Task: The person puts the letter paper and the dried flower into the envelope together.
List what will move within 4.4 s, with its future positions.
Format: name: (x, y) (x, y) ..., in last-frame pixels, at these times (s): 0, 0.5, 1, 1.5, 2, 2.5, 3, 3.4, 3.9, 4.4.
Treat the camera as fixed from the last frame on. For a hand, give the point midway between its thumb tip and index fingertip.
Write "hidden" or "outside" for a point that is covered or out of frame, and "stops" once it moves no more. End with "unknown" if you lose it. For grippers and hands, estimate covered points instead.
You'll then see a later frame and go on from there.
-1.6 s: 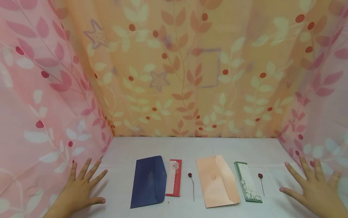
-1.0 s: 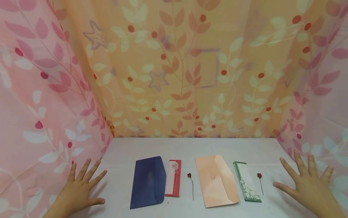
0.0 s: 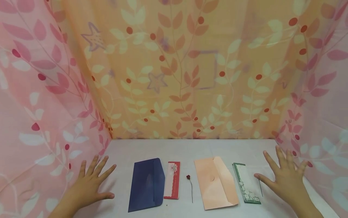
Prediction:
left hand: (113, 182) (126, 181) (137, 179) (146, 184) (150, 186) (153, 189) (153, 189) (154, 191) stops
right hand: (261, 166) (256, 165) (252, 166) (240, 168) (222, 170) (198, 175) (175, 181) (161, 185) (159, 189) (158, 195)

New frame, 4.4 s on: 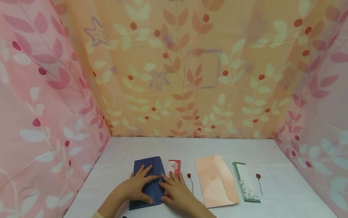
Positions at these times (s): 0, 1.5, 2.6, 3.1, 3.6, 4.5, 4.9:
red-bordered folded letter paper: (174, 170) (174, 170) (172, 177) (175, 176) (174, 174) (171, 175) (163, 180)
left hand: (156, 191) (149, 189) stops
right hand: (159, 193) (163, 188) (178, 188) (179, 189) (179, 186) (173, 187) (168, 187)

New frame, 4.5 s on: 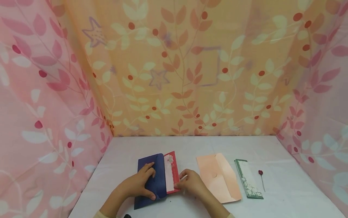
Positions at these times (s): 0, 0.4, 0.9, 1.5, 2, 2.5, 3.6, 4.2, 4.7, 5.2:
red-bordered folded letter paper: (172, 173) (167, 176) (162, 173) (164, 172) (163, 174) (160, 176) (157, 177) (156, 178) (155, 182) hidden
right hand: (176, 185) (170, 186) (165, 183) (167, 173) (165, 173) (161, 175) (156, 178) stops

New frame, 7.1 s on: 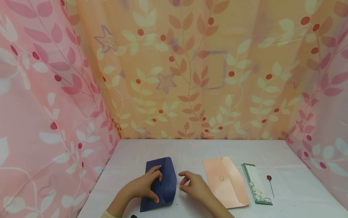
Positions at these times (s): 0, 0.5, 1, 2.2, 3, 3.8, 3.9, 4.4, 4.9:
dried red rose with stem: (200, 185) (200, 185) (200, 185) (200, 182) (192, 179) (177, 180) (175, 179) (172, 176) (170, 174)
right hand: (179, 183) (189, 177) (195, 175) (196, 178) (189, 175) (174, 173) (172, 173) (168, 170) (166, 171)

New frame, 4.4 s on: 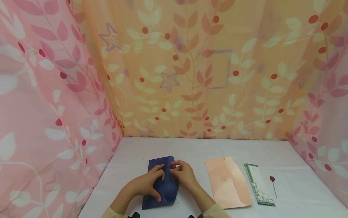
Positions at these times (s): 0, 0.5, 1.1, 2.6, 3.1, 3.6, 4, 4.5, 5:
dried red rose with stem: (176, 174) (173, 172) (169, 173) hidden hidden hidden hidden hidden hidden
right hand: (170, 169) (168, 170) (164, 171) (161, 176) (161, 177) (161, 177) (160, 176) (164, 175) (171, 175)

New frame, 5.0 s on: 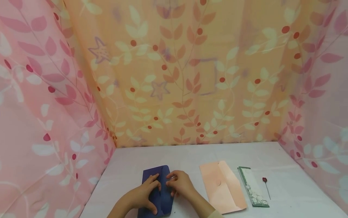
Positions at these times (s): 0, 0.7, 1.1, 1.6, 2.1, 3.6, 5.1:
left hand: (158, 204) (160, 204) (160, 203) (161, 204) (162, 202) (189, 190) (224, 188)
right hand: (165, 183) (175, 182) (181, 184) (191, 185) (203, 185) (231, 180) (237, 188)

